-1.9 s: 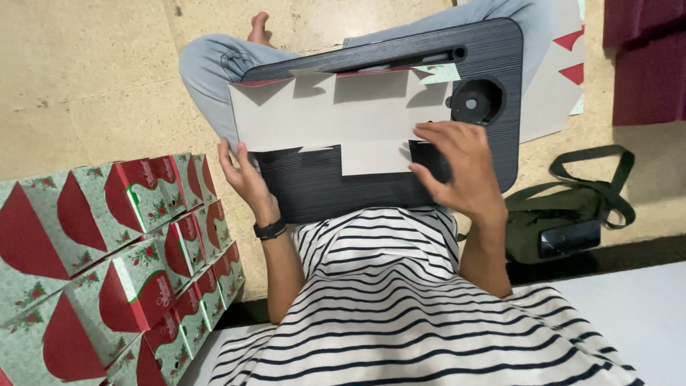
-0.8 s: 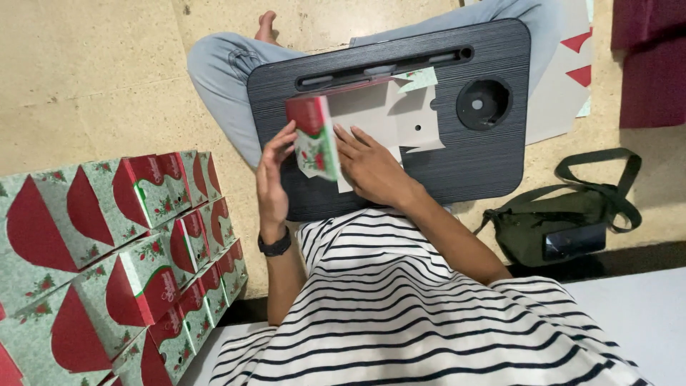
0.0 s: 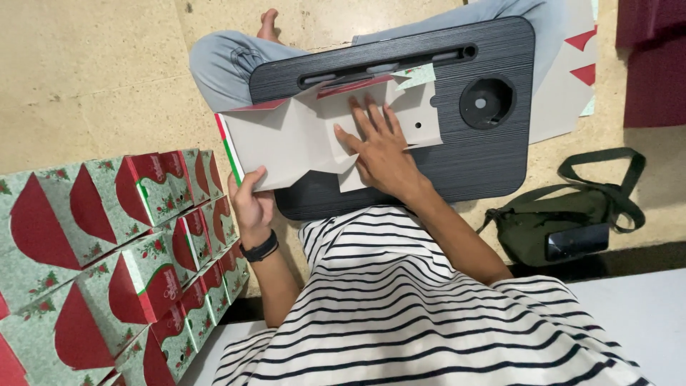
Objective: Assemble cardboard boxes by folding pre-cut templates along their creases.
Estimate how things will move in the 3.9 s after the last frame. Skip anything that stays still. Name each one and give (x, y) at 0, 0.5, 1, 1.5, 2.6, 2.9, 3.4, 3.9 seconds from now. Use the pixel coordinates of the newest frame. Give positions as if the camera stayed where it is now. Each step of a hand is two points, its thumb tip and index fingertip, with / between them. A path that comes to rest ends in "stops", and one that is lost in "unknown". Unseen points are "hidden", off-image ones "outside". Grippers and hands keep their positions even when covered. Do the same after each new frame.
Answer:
red and green cardboard box template: (327, 131) (333, 131) (333, 127) (325, 126) (337, 122) (335, 124) (342, 121) (326, 123)
left hand: (258, 173)/(245, 162) (257, 164)/(265, 133) (271, 163)/(272, 136) (245, 160)/(224, 151) (353, 183)/(365, 159) (353, 172)/(361, 159) (363, 152)/(367, 143) (360, 161)/(363, 156)
right hand: (359, 159)/(338, 129) (350, 153)/(332, 128) (351, 152)/(333, 129) (350, 151)/(332, 129) (292, 243)/(290, 219) (274, 229)/(275, 216) (269, 231)/(272, 219) (367, 162)/(381, 141)

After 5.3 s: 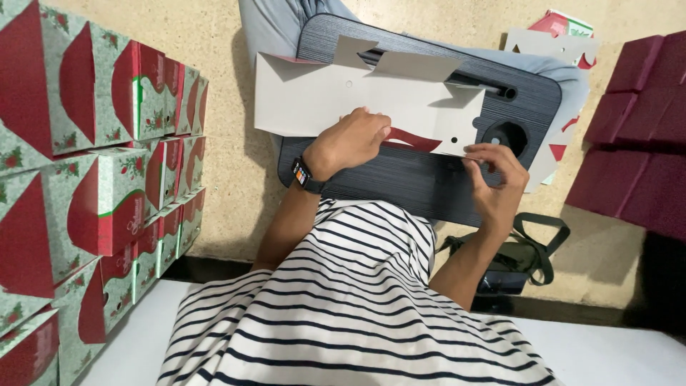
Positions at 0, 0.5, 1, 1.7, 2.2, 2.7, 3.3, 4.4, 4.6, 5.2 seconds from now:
red and green cardboard box template: (367, 103) (367, 102) (367, 101) (383, 113) (392, 113) (407, 149) (411, 158) (403, 159) stops
left hand: (382, 129)/(381, 146) (381, 126)/(384, 141) (404, 139)/(426, 134) (542, 190)/(549, 185) (407, 157)/(406, 145) (395, 172)/(401, 172) (398, 169)/(404, 175) (402, 178)/(416, 180) (404, 174)/(418, 179) (410, 175)/(420, 181)
right hand: (461, 154)/(464, 158) (432, 140)/(436, 140) (445, 140)/(440, 150) (459, 149)/(453, 159) (457, 148)/(464, 146) (470, 169)/(469, 169) (468, 182)/(467, 179) (447, 178)/(448, 181) (450, 179)/(451, 181) (433, 184)/(436, 184)

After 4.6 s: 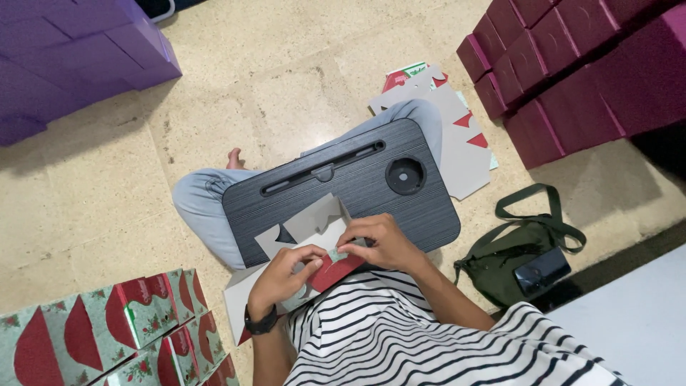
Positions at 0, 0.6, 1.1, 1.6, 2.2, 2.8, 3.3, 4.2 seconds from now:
red and green cardboard box template: (303, 253) (302, 250) (303, 250) (301, 251) (301, 243) (302, 253) (294, 233) (303, 248)
left hand: (320, 260)/(333, 256) (322, 258)/(334, 257) (320, 260)/(332, 259) (320, 260)/(334, 254) (278, 258)/(275, 247) (284, 273)/(285, 269) (263, 261)/(263, 258) (309, 253)/(288, 231)
right hand: (337, 246)/(338, 247) (334, 255)/(335, 254) (335, 245)/(337, 248) (335, 248)/(331, 249) (342, 235)/(344, 234) (359, 230)/(362, 233) (367, 217)/(368, 221) (337, 234)/(340, 241)

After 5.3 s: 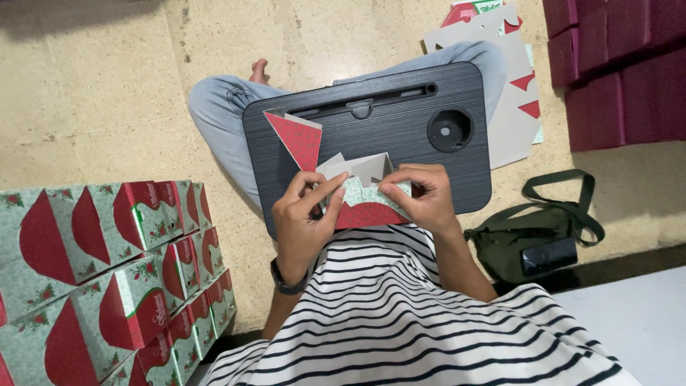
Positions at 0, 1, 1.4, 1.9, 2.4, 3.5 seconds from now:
red and green cardboard box template: (343, 184) (360, 182) (362, 182) (354, 191) (322, 173) (329, 174)
left hand: (342, 190)/(345, 174) (368, 226)/(354, 174) (368, 223)/(360, 181) (294, 182)/(282, 161) (304, 172)/(268, 146) (346, 209)/(345, 215)
right hand: (377, 184)/(380, 190) (378, 183)/(379, 186) (379, 184)/(381, 187) (373, 193)/(377, 198) (325, 244)/(317, 236) (359, 196)/(370, 190)

